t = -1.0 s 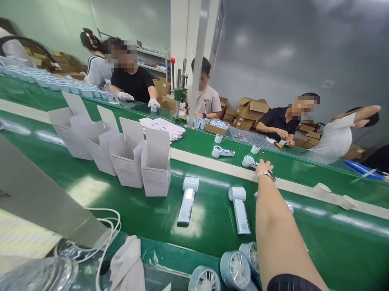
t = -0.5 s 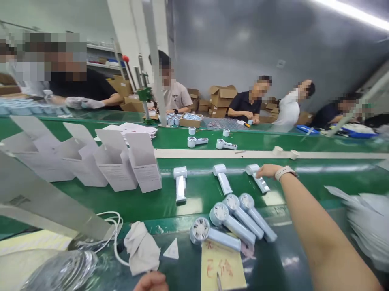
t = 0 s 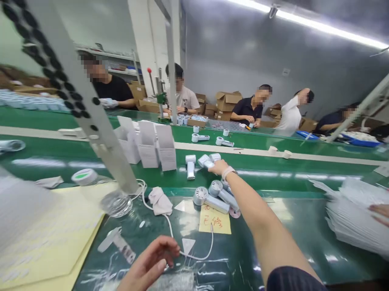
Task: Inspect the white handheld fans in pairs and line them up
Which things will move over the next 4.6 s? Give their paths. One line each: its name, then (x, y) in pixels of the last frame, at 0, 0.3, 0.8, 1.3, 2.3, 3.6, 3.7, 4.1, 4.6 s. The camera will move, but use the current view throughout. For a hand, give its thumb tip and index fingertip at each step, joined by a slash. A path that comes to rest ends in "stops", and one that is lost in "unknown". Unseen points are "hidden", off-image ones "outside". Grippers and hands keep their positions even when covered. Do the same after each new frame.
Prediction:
white handheld fan: (199, 192) (173, 221) (158, 239) (155, 228) (148, 238) (118, 272) (117, 283) (151, 272) (150, 283)
white handheld fan: (222, 182) (189, 200) (169, 228) (165, 222) (156, 224) (124, 255) (122, 264) (156, 263) (158, 270)
white wiping cloth: (160, 201) (160, 201) (160, 201) hidden hidden (158, 197) (158, 200) (176, 222) (179, 219)
white charging cable: (185, 255) (185, 255) (206, 262) (186, 268) (184, 266) (158, 222) stops

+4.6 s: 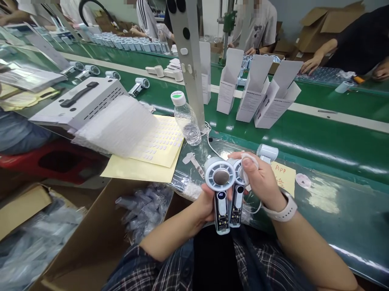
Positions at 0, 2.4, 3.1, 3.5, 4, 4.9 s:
white handheld fan: (221, 195) (273, 216) (255, 178) (257, 178) (240, 173) (242, 172)
white handheld fan: (239, 192) (285, 177) (293, 191) (290, 189) (283, 192) (283, 186)
white wiping cloth: (249, 162) (244, 147) stops
left hand: (202, 184)/(229, 201) (260, 236)/(259, 199) (265, 200)/(258, 180) (267, 201)/(261, 184) (251, 182)/(246, 170) (260, 188)/(241, 169)
right hand: (243, 155)/(234, 158) (270, 216)/(262, 189) (287, 205)/(280, 191) (286, 203)/(276, 191) (282, 198)/(271, 195) (293, 187)/(272, 190)

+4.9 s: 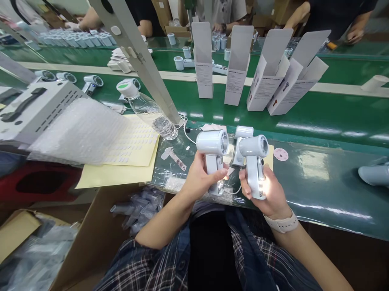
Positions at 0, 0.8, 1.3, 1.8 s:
white handheld fan: (213, 158) (219, 172) (227, 165) (234, 168)
white handheld fan: (254, 163) (253, 172) (262, 175) (264, 174)
left hand: (229, 169)/(214, 155) (228, 182)/(233, 172) (228, 174)/(230, 161) (231, 178)/(236, 160)
right hand: (263, 162)/(246, 169) (262, 168)/(246, 169) (272, 170)/(255, 165) (269, 165)/(260, 158)

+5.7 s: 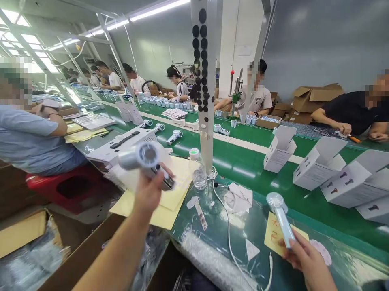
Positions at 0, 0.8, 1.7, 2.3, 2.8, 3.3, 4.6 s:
white handheld fan: (281, 218) (248, 214) (236, 220) (242, 224) (220, 212) (233, 239) (275, 242)
white handheld fan: (179, 141) (234, 221) (219, 224) (223, 237) (206, 221) (218, 242) (272, 289)
white wiping cloth: (238, 198) (238, 198) (238, 198) (238, 198) (238, 198) (254, 235) (230, 210)
white charging cable: (232, 252) outside (244, 277) outside (216, 183) stops
right hand: (284, 235)/(281, 228) (254, 260)/(251, 260) (240, 273)/outside (251, 264)/(247, 290) (254, 234)/(254, 228) (252, 213)/(250, 218) outside/(267, 261)

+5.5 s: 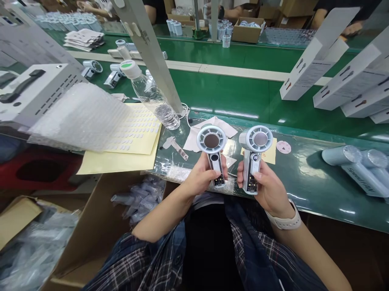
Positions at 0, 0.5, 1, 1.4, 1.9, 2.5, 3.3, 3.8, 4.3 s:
white handheld fan: (254, 158) (252, 159) (251, 161) (253, 161) (247, 163) stops
left hand: (225, 173)/(221, 155) (226, 169)/(223, 157) (223, 169)/(224, 160) (223, 167)/(225, 160) (219, 154)/(221, 160) (223, 158)/(221, 160) (220, 156)/(220, 156) (216, 155)/(220, 161) (225, 165)/(220, 158)
right hand: (251, 169)/(243, 165) (251, 168)/(243, 166) (248, 168)/(243, 166) (250, 167)/(243, 166) (243, 168)/(238, 169) (244, 169)/(239, 171) (244, 167)/(238, 164) stops

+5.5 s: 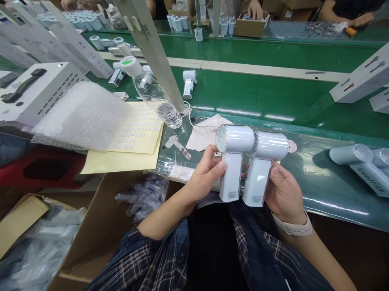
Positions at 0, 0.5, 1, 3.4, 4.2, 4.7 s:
white handheld fan: (261, 166) (264, 166) (281, 164) hidden hidden hidden
white handheld fan: (232, 159) (235, 159) (239, 158) (130, 128) hidden hidden
white wiping cloth: (205, 133) (205, 133) (205, 133) (205, 133) (205, 133) (199, 137)
left hand: (225, 162)/(225, 153) (241, 170)/(246, 161) (239, 167)/(242, 150) (171, 141)/(169, 128) (167, 145)/(171, 143) (157, 147)/(162, 148)
right hand: (272, 166)/(256, 160) (272, 154)/(255, 163) (296, 161)/(280, 150) unknown

